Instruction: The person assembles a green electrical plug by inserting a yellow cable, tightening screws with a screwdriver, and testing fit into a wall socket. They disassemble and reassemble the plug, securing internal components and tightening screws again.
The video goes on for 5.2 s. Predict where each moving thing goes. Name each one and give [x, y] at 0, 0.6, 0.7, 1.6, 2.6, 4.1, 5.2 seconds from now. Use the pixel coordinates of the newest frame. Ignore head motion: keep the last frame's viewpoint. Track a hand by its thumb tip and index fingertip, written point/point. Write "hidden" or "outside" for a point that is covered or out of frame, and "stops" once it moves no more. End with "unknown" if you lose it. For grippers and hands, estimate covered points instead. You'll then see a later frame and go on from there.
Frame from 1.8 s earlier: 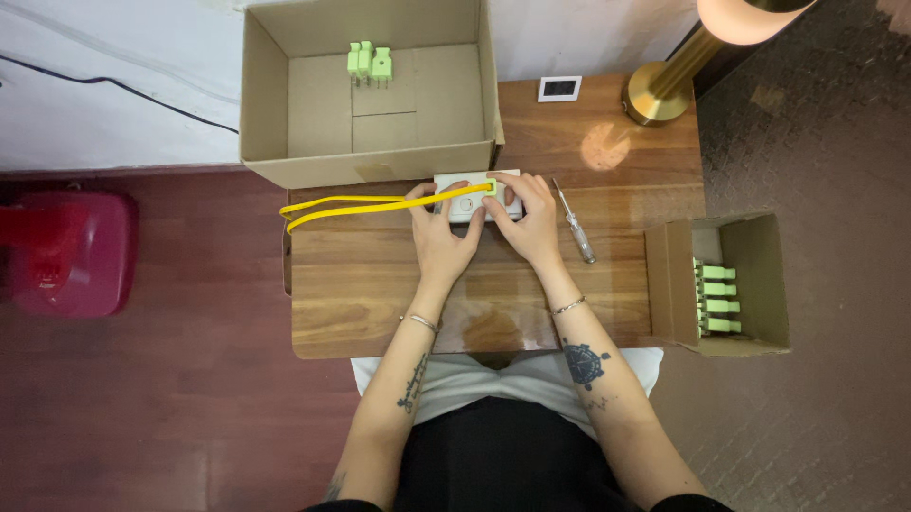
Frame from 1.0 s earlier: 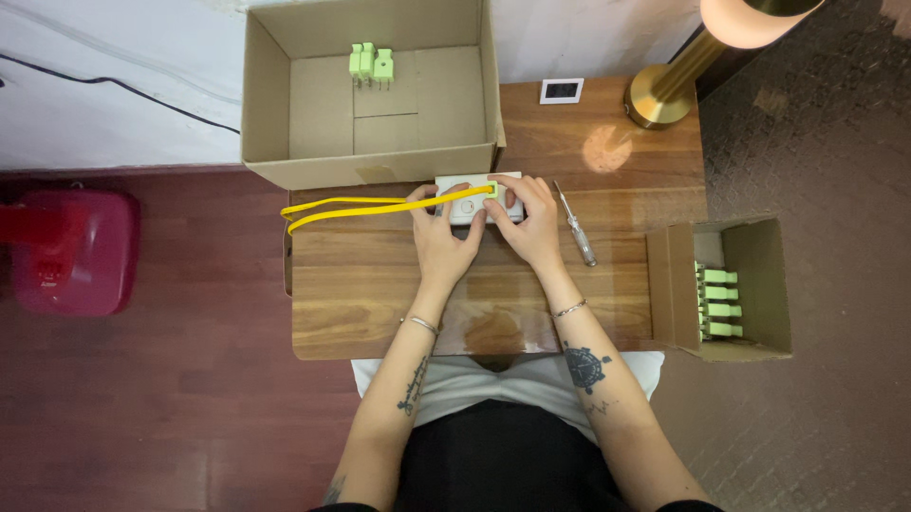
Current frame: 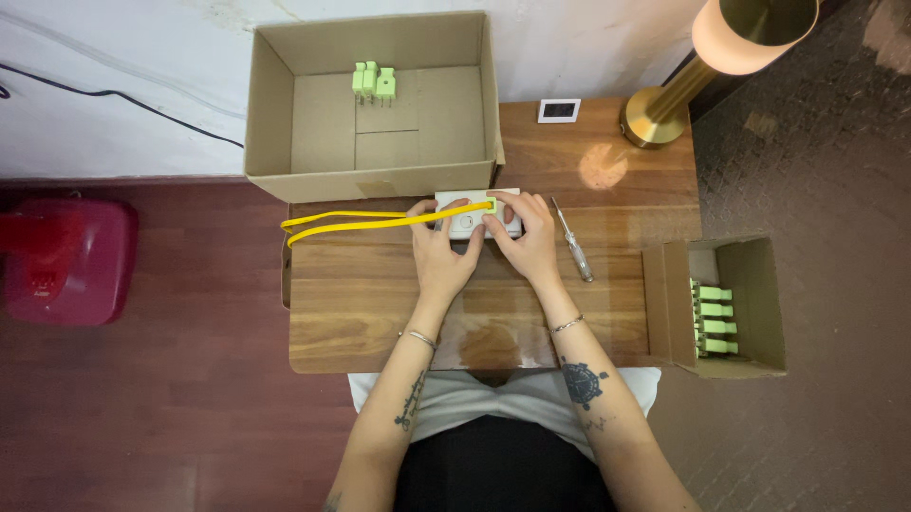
left hand: [484, 226]/[465, 202] [484, 226]/[466, 202] [484, 226]/[466, 202] [482, 227]/[467, 202] [483, 225]/[468, 203] [479, 225]/[472, 200] [466, 215]/[456, 199]

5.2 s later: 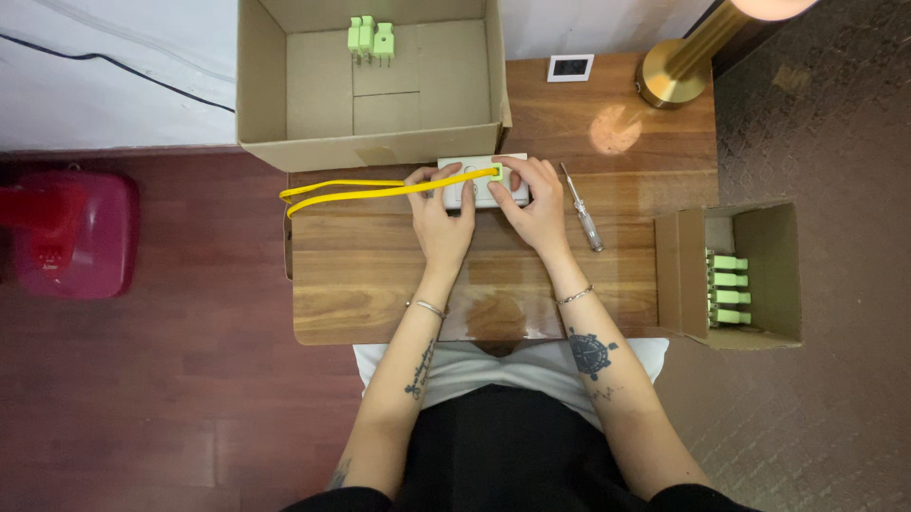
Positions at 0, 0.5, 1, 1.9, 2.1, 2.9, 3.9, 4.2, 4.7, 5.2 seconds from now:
green electrical plug: [497, 172] [496, 173] [496, 172] [495, 176] [495, 176] [496, 175] [508, 178] [540, 217] [520, 246] [521, 249]
yellow cable: [366, 193] [366, 193] [366, 193] [366, 193] [366, 193] [366, 193] [368, 197] [381, 220] [375, 235] [374, 237]
left hand: [470, 184]/[459, 166] [470, 184]/[459, 164] [473, 184]/[459, 163] [490, 199]/[471, 164] [492, 202]/[473, 164] [492, 203]/[474, 163] [492, 205]/[475, 164] [502, 235]/[502, 229] [520, 263]/[524, 257] [521, 260]/[519, 241]
right hand: [487, 183]/[493, 160] [487, 183]/[493, 161] [486, 182]/[493, 162] [486, 187]/[495, 159] [486, 187]/[493, 159] [484, 189]/[495, 162] [500, 190]/[508, 166] [531, 226]/[534, 203] [523, 257]/[523, 239] [556, 254]/[553, 239]

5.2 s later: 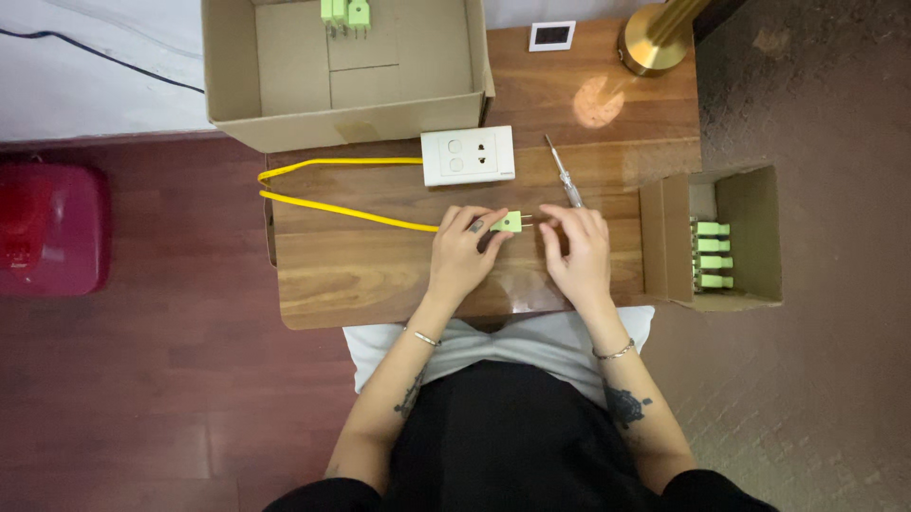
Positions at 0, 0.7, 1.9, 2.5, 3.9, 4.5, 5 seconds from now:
clear-handled screwdriver: [567, 181] [569, 176] [523, 177] [513, 178] [520, 186] [506, 199] [518, 188]
right hand: [543, 225]/[540, 210] [563, 199]/[582, 197] [518, 198]/[531, 190] [507, 200]/[521, 192] [514, 201]/[523, 193] [489, 230]/[503, 199] [521, 204]/[501, 195]

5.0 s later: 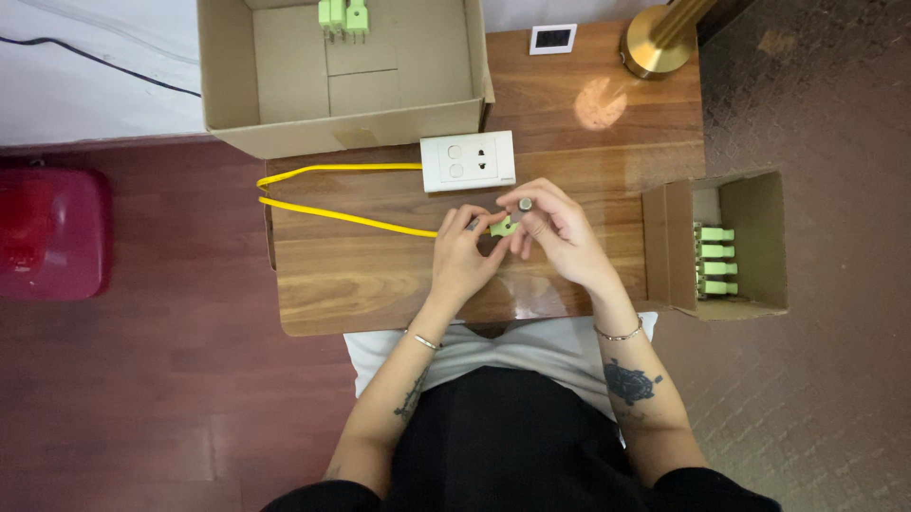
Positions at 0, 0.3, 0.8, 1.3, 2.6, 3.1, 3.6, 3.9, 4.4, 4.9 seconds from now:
right hand: [523, 211]/[502, 202] [502, 234]/[515, 209] [528, 210]/[499, 201] [507, 225]/[513, 209] [523, 214]/[497, 203] [508, 233]/[512, 214] [506, 239]/[513, 205] [504, 232]/[506, 215] [513, 228]/[506, 191] [518, 221]/[503, 211]

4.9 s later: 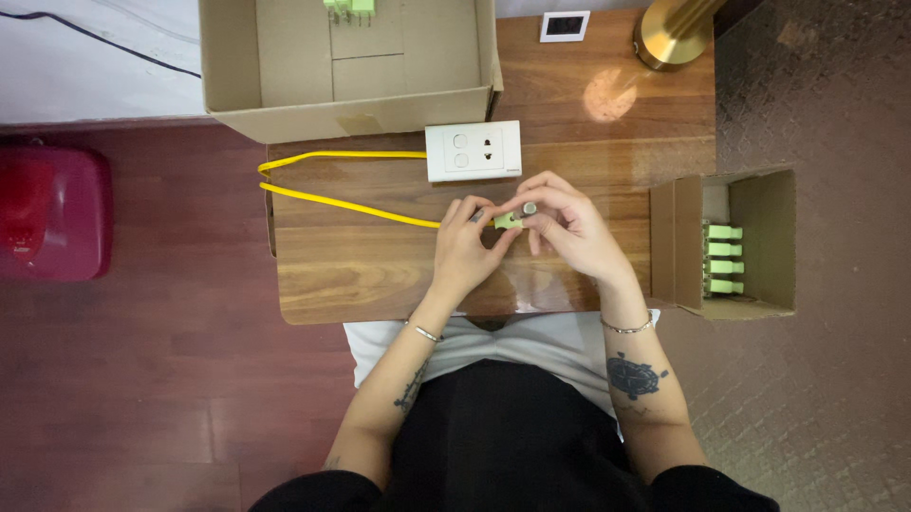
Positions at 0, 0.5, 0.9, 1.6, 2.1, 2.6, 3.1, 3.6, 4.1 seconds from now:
clear-handled screwdriver: [524, 212] [528, 218] [522, 208] [525, 214] [549, 223] [596, 165] stops
right hand: [523, 215]/[509, 204] [503, 236]/[519, 209] [530, 207]/[503, 196] [511, 223]/[518, 205] [538, 225]/[541, 210] [601, 186]/[601, 183] [590, 196]/[586, 189] [556, 209]/[546, 200] [546, 214]/[542, 202]

